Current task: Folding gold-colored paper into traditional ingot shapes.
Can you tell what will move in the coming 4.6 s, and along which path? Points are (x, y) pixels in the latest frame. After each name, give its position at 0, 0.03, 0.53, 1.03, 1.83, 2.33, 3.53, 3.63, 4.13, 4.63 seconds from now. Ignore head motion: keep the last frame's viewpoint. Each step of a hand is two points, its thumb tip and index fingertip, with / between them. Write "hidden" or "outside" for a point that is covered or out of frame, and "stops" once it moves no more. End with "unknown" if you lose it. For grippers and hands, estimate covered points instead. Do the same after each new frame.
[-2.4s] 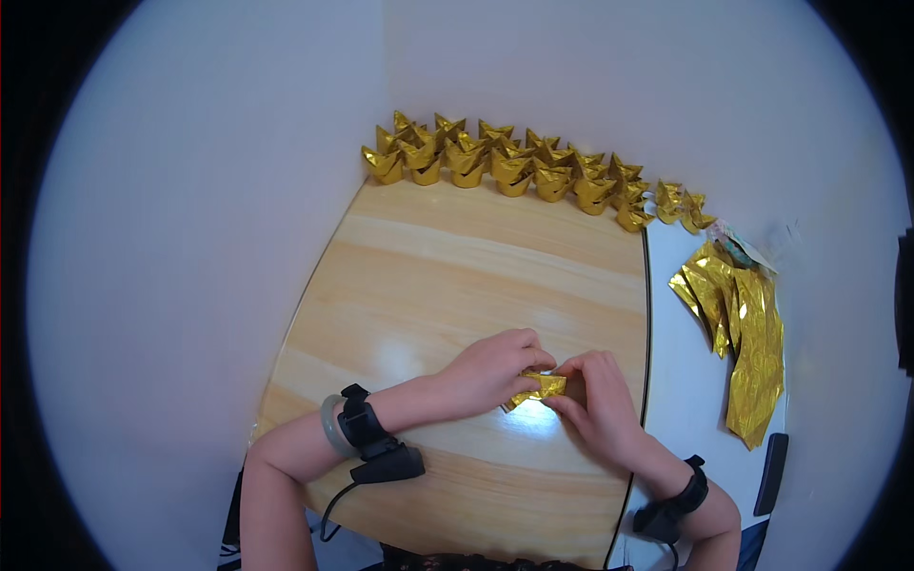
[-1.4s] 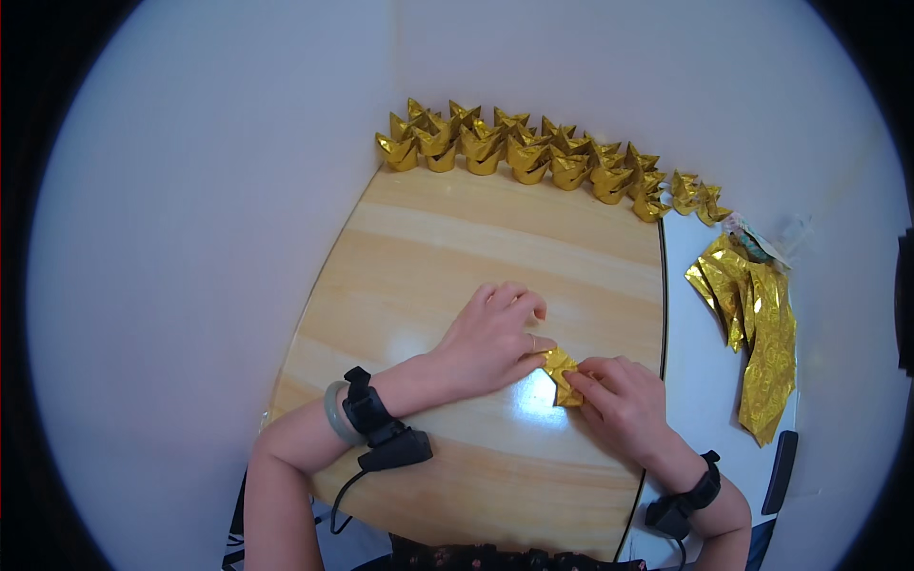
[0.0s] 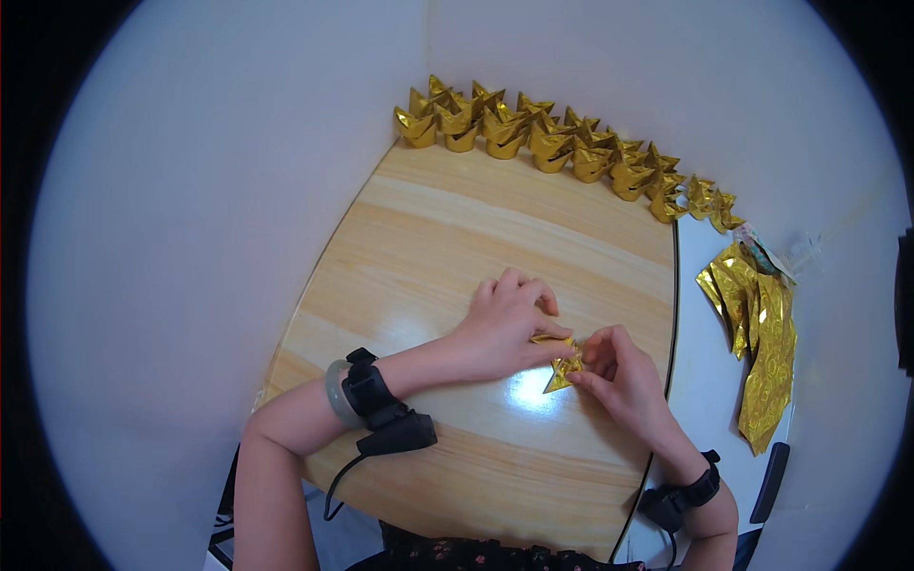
gold paper ingot: (563, 367) (564, 366) (549, 371) (554, 369) (566, 369) (569, 372) (571, 364) (574, 364) (574, 351) (584, 351)
left hand: (557, 372)/(565, 337) (561, 365)/(564, 335) (551, 356)/(546, 345) (549, 352)/(544, 344) (554, 391)/(552, 360) (554, 384)/(546, 355) (569, 376)/(569, 353) (569, 374)/(571, 357) (568, 358)/(569, 342) (565, 353)/(573, 342)
right hand: (574, 375)/(592, 353) (574, 374)/(593, 352) (575, 387)/(573, 366) (559, 482)/(567, 385) (587, 388)/(583, 359) (584, 385)/(583, 358) (575, 381)/(588, 369) (580, 374)/(586, 365) (587, 367)/(582, 368) (588, 366)/(591, 355)

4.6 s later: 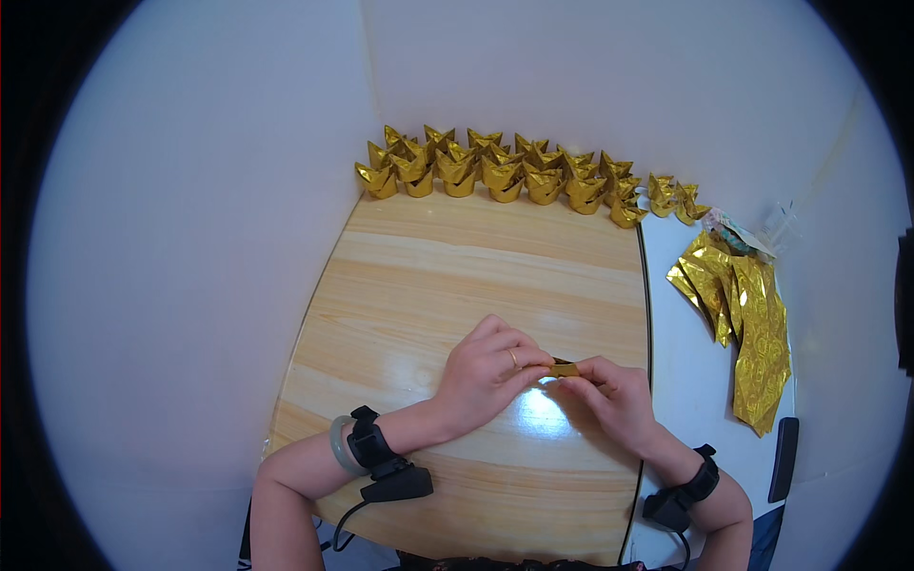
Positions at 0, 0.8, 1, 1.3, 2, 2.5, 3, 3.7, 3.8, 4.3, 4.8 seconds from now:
gold paper ingot: (558, 368) (569, 389) (561, 385) (561, 383) (557, 384) (558, 383) (579, 406) (570, 410) (569, 411) stops
left hand: (538, 373)/(544, 363) (538, 366)/(551, 366) (540, 362)/(554, 365) (537, 368)/(554, 361) (543, 361)/(558, 367) (538, 347)/(554, 369) (556, 406)/(567, 376) (547, 417)/(553, 405) (546, 418)/(551, 406) (551, 419)/(563, 400) (539, 412)/(541, 406)
right hand: (565, 382)/(568, 371) (578, 366)/(559, 375) (578, 383)/(564, 379) (572, 397)/(562, 381) (568, 380)/(561, 384) (580, 360)/(570, 380) (575, 366)/(564, 385) (594, 425)/(593, 406) (596, 422)/(593, 407) stops

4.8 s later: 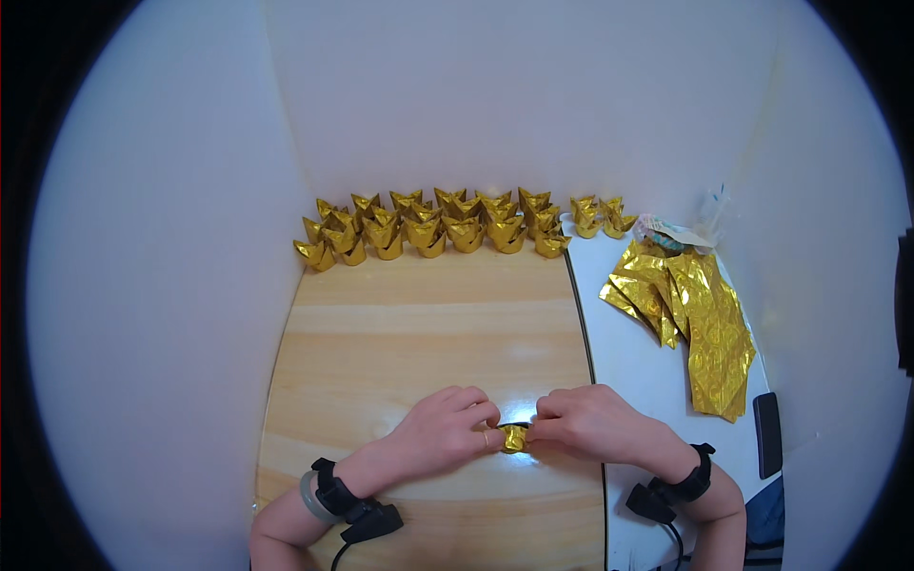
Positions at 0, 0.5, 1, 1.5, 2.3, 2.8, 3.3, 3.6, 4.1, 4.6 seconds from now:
gold paper ingot: (514, 437) (552, 253) (543, 220) (541, 215) (531, 218) (556, 220) (550, 230) (539, 224) (545, 238) (547, 234)
left hand: (491, 448)/(491, 442) (486, 423)/(489, 381) (490, 430)/(495, 388) unknown
right hand: (547, 444)/(543, 435) (587, 262)/(583, 260) (565, 224)/(564, 224) (566, 222)/(567, 220) (570, 225)/(573, 222) (584, 226)/(583, 222) (576, 228)/(572, 222) (575, 224)/(568, 219) (576, 237)/(571, 230) (563, 252)/(563, 219)

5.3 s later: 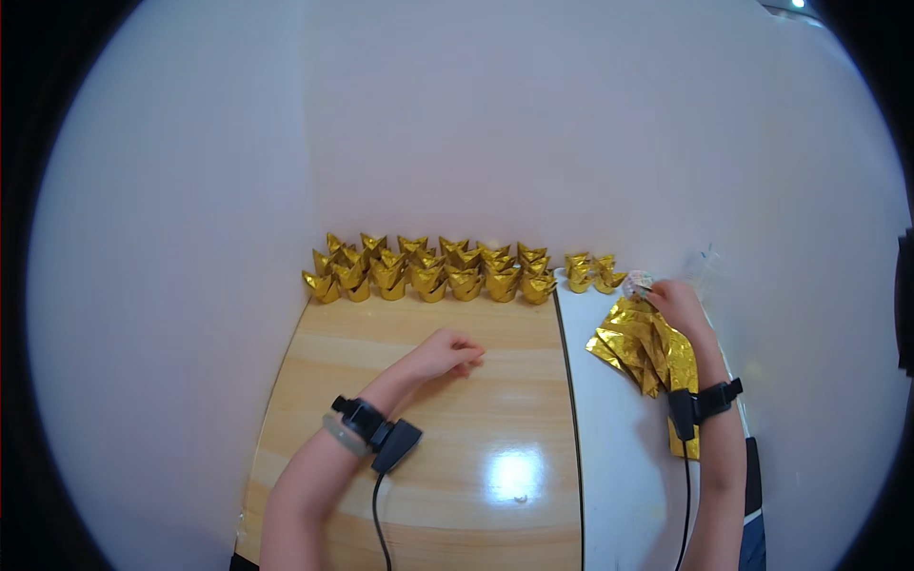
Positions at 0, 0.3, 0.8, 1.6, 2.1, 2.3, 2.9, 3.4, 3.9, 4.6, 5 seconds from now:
gold foil paper sheet: (680, 368) (685, 381) (704, 386) (500, 424) (481, 435) (488, 433) (470, 437) (470, 439) (474, 441) stops
left hand: (480, 351)/(483, 354) (449, 378)/(453, 377) (469, 405)/(474, 399) (484, 456)/(492, 405) (484, 446)/(476, 390) (481, 452)/(471, 390) (464, 490)/(480, 434) (447, 446)/(439, 436) (446, 444)/(445, 420) (488, 505)/(507, 458) (488, 505)/(508, 457)
right hand: (644, 302)/(652, 290) (645, 369)/(678, 337) (682, 322)/(682, 318) (500, 407)/(514, 356) (479, 477)/(492, 399) (509, 471)/(529, 391) (526, 468)/(508, 432) (537, 447)/(529, 436) (521, 440)/(526, 395) (525, 437)/(532, 427) (527, 438)/(532, 427)

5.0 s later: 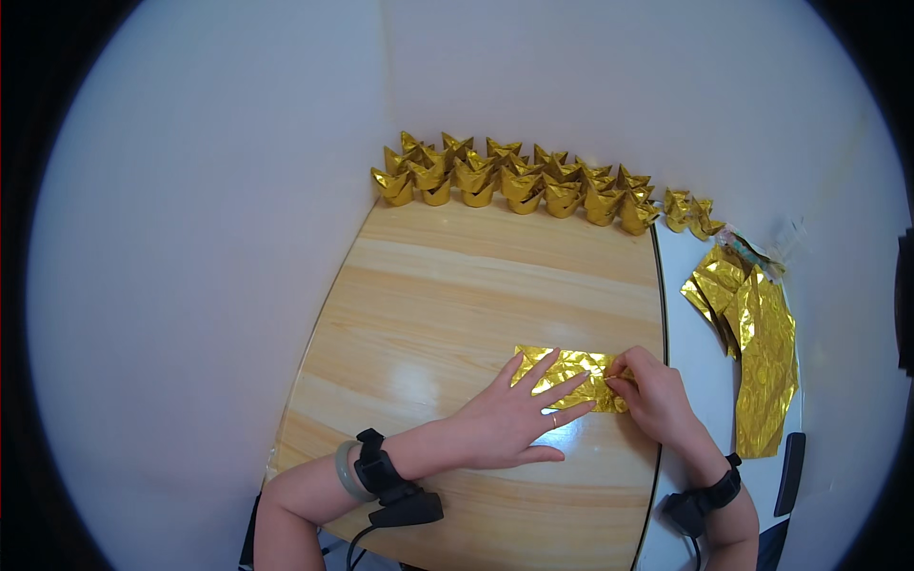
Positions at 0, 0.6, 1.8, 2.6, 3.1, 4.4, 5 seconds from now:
gold foil paper sheet: (574, 378) (574, 378) (574, 365) (572, 368) (567, 364) (569, 399) (568, 389)
left hand: (559, 455)/(589, 404) (558, 454)/(586, 400) (583, 479)/(606, 384) (604, 456)/(609, 377) (552, 436)/(573, 369) (545, 361)/(546, 351) (547, 406)/(570, 392)
right hand: (611, 384)/(619, 373) (613, 386)/(633, 339) (572, 451)/(597, 361) (582, 444)/(600, 359) (612, 417)/(624, 337) (614, 397)/(596, 375) (623, 392)/(623, 360)

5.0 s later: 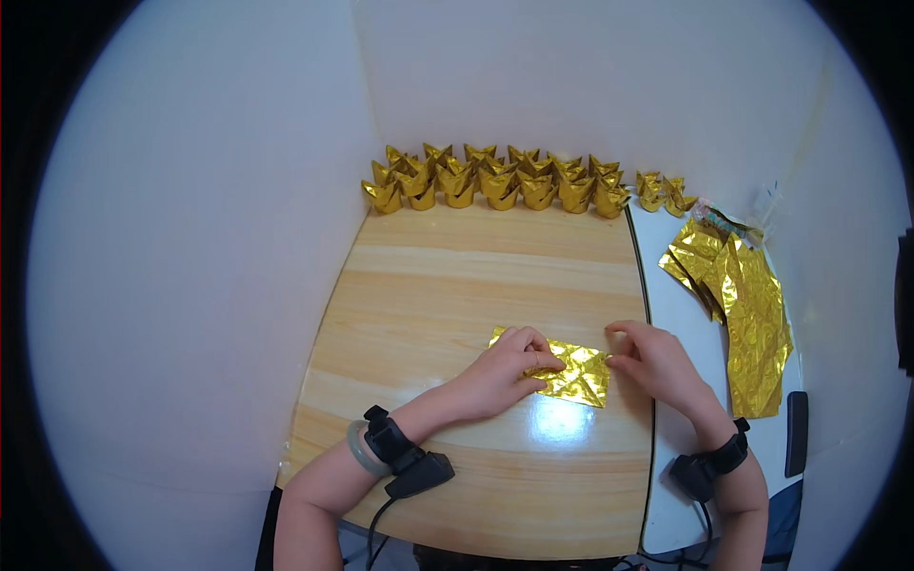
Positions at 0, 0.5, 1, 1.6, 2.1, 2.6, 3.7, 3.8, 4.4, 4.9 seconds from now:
gold foil paper sheet: (560, 368) (552, 356) (551, 352) (533, 338) (550, 340) (559, 368) (565, 383) stops
left hand: (540, 386)/(561, 370) (538, 388)/(550, 382) (549, 393)/(541, 382) (554, 387)/(539, 375) (537, 369)/(538, 361) (530, 367)/(542, 348) (533, 402)/(558, 397) (533, 403)/(569, 395) (539, 407)/(581, 406) (526, 407)/(572, 391)
right hand: (614, 367)/(611, 336) (609, 401)/(586, 370) (596, 384)/(587, 367) (563, 428)/(552, 365) (582, 430)/(575, 345) (548, 487)/(526, 404) (590, 392)/(580, 365) (581, 387)/(572, 349) (585, 366)/(595, 313) (585, 384)/(592, 344)

